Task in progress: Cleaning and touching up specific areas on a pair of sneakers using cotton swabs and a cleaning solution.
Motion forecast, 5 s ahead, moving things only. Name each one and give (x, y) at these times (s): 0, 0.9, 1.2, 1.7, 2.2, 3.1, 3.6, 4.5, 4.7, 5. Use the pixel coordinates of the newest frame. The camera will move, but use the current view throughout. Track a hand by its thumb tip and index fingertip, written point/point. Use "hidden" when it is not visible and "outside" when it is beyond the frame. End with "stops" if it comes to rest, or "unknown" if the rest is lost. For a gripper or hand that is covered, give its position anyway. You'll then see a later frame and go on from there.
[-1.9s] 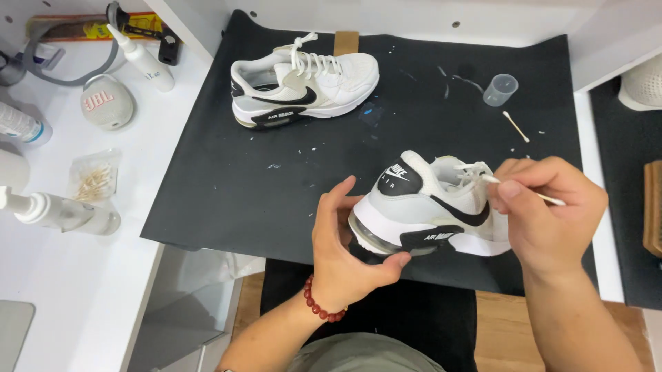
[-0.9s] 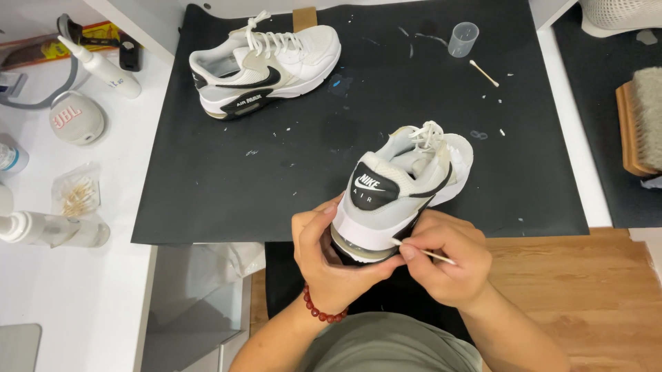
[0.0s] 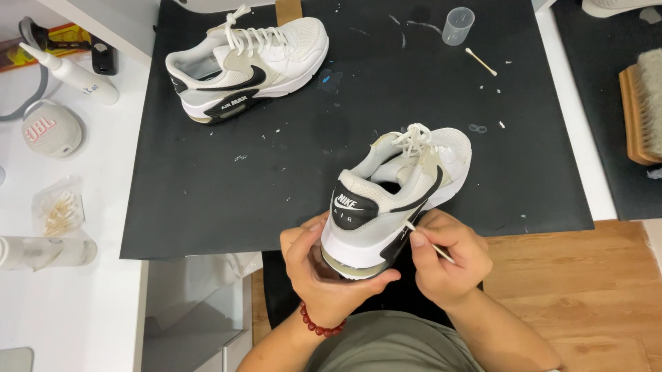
white and black Nike sneaker: (393, 198) (387, 204) (374, 195) (380, 189) (381, 194) (404, 195) (405, 190) (412, 197) stops
cotton swab: (429, 242) (442, 253) (434, 266) (408, 272) (422, 277) (426, 285) (421, 267) (422, 279) (424, 272) (426, 265)
left hand: (396, 279)/(317, 226) (407, 277)/(322, 241) (409, 254)/(332, 261) (410, 260)/(349, 260) (410, 261)/(355, 269) (414, 280)/(396, 281) (411, 275)/(410, 286) (418, 280)/(392, 292) (418, 281)/(395, 293) (415, 288)/(402, 295)
right hand: (414, 230)/(423, 234) (429, 243)/(434, 246) (419, 257)/(424, 256) (387, 252)/(399, 257) (399, 257)/(413, 267) (417, 272)/(430, 282) (413, 258)/(424, 265) (422, 285)/(428, 280) (423, 279)/(428, 276) (424, 269)/(429, 266)

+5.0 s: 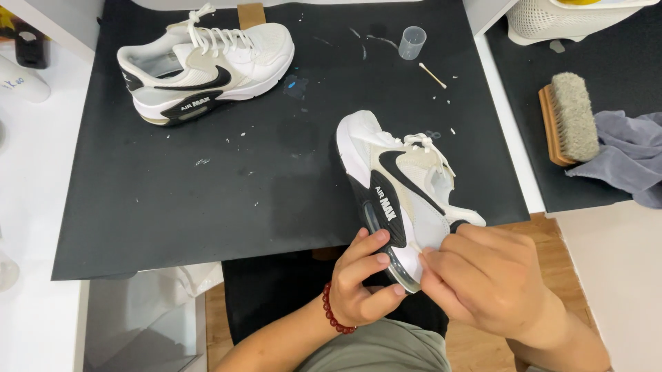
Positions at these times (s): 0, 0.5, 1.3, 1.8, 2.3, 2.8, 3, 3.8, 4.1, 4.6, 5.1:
white and black Nike sneaker: (403, 194) (350, 155) (320, 147) (336, 162) (333, 157) (339, 157) (340, 155) (337, 162) stops
cotton swab: (426, 255) (504, 237) (428, 194) (389, 224) (389, 224) (400, 226) (398, 234) (398, 240) (402, 237) (402, 234) (401, 231)
left hand: (408, 282)/(400, 288) (374, 224)/(298, 196) (354, 212)/(254, 166) (377, 237)/(294, 175) (378, 242)/(308, 187) (380, 226)/(313, 182) (382, 226)/(312, 182) (381, 228)/(314, 192) (381, 227)/(316, 192) (380, 227)/(323, 196) (381, 230)/(320, 199)
right hand: (424, 260)/(430, 256) (488, 233)/(492, 238) (429, 192)/(427, 195) (376, 218)/(381, 214) (378, 213)/(386, 215) (383, 224)/(393, 229) (380, 233)/(390, 234) (386, 228)/(395, 233) (386, 230)/(396, 237) (387, 228)/(395, 232) (391, 224)/(402, 232)

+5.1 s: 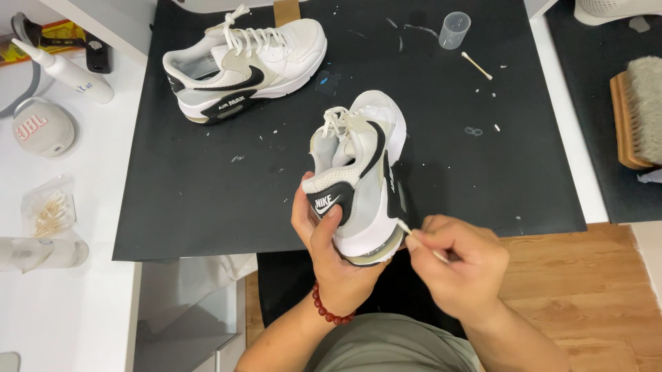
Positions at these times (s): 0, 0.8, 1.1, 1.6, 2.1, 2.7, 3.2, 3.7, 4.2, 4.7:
white and black Nike sneaker: (357, 174) (351, 176) (376, 174) (376, 173) (378, 173) (380, 169) (379, 169) (370, 170) stops
cotton swab: (423, 242) (418, 263) (434, 260) (433, 263) (427, 267) (413, 268) (412, 264) (421, 264) (435, 256) (446, 245)
left hand: (401, 240)/(335, 208) (398, 236)/(331, 203) (429, 230)/(361, 192) (433, 225)/(360, 188) (436, 226)/(367, 187) (437, 213)/(364, 183) (438, 218)/(363, 183) (433, 214)/(346, 185) (428, 214)/(339, 186) (419, 222)/(338, 190)
right hand: (412, 233)/(423, 242) (405, 248)/(420, 263) (416, 252)/(429, 261) (420, 248)/(430, 257) (416, 250)/(422, 262) (415, 247)/(423, 262) (401, 243)/(408, 260) (421, 241)/(433, 255) (428, 240)/(439, 247) (436, 229)/(444, 237)

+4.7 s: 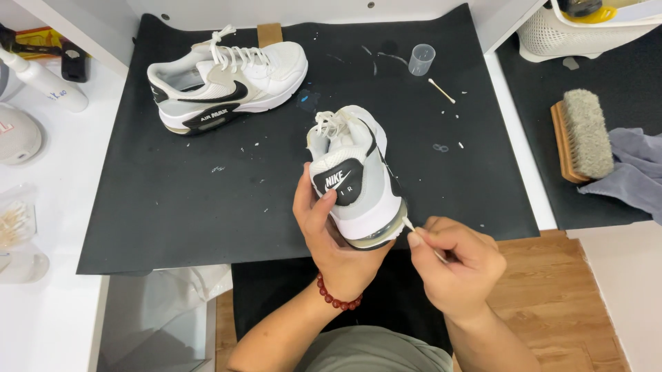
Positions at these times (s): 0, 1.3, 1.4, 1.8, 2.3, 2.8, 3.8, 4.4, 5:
white and black Nike sneaker: (354, 174) (348, 178) (348, 179) (351, 182) (365, 184) (367, 185) (364, 191) (367, 198) (361, 198)
cotton swab: (425, 241) (417, 222) (412, 230) (431, 207) (438, 224) (443, 235) (446, 253) (417, 241) (416, 231)
left hand: (400, 222)/(330, 188) (395, 230)/(326, 198) (394, 231)/(324, 199) (398, 238)/(324, 205) (409, 238)/(351, 223) (408, 250)/(381, 243) (403, 263)/(373, 255) (399, 263)/(362, 241) (400, 262)/(365, 235)
right hand: (415, 227)/(423, 233) (409, 228)/(415, 233) (407, 224)/(415, 232) (421, 210)/(427, 220) (442, 225)/(433, 223) (449, 237)/(441, 234) (443, 241)/(452, 238) (415, 231)/(425, 221) (406, 238)/(413, 228)

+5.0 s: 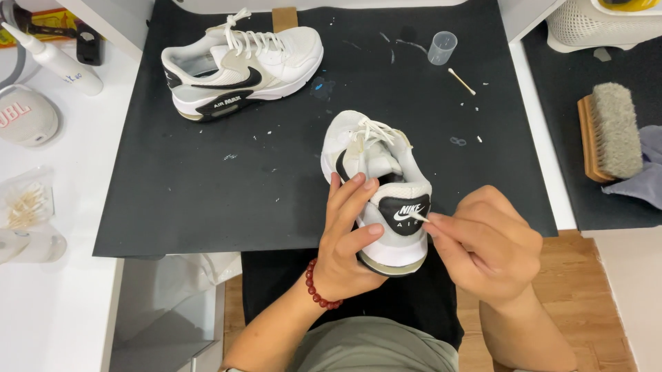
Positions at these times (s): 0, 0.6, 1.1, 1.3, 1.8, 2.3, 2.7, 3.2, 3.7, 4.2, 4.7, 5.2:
white and black Nike sneaker: (376, 188) (367, 183) (358, 185) (358, 185) (363, 185) (365, 187) (364, 186) (363, 186) (369, 177) stops
cotton swab: (432, 224) (418, 225) hidden hidden hidden (416, 243) (424, 230) (425, 229) (445, 227) (429, 225) (426, 230) (422, 237)
left hand: (412, 254)/(380, 225) (408, 246)/(395, 236) (403, 244)/(382, 243) (402, 246)/(379, 242) (405, 245)/(364, 229) (406, 242)/(358, 221) (406, 243)/(358, 221) (403, 244)/(366, 226) (407, 248)/(402, 230) (395, 240)/(406, 237) stops
right hand: (421, 230)/(430, 221) (437, 222)/(440, 215) unknown

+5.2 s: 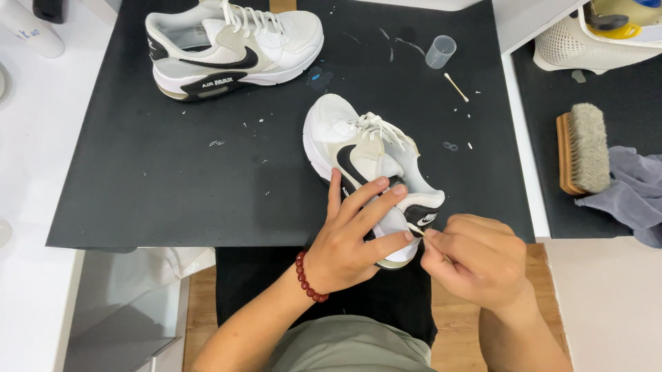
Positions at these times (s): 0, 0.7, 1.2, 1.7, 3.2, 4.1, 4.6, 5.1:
white and black Nike sneaker: (370, 172) (373, 175) (376, 175) (373, 182) (392, 167) (377, 173) (389, 173) (407, 183)
cotton swab: (427, 236) (425, 238) (433, 220) (434, 216) (464, 224) (432, 220) (439, 213) (445, 208)
left hand: (394, 238)/(405, 236) (397, 252)/(393, 227) (397, 249)/(385, 209) (394, 250)/(373, 207) (437, 227)/(371, 156) (391, 263)/(348, 192) (398, 276)/(360, 206) (406, 285)/(380, 226)
right hand: (429, 230)/(436, 232) (424, 240)/(435, 235) (427, 222)/(435, 226) (419, 220)/(430, 225) (470, 222)/(460, 219) (429, 221)/(425, 220) (435, 218)/(428, 216) (429, 217)/(431, 219)

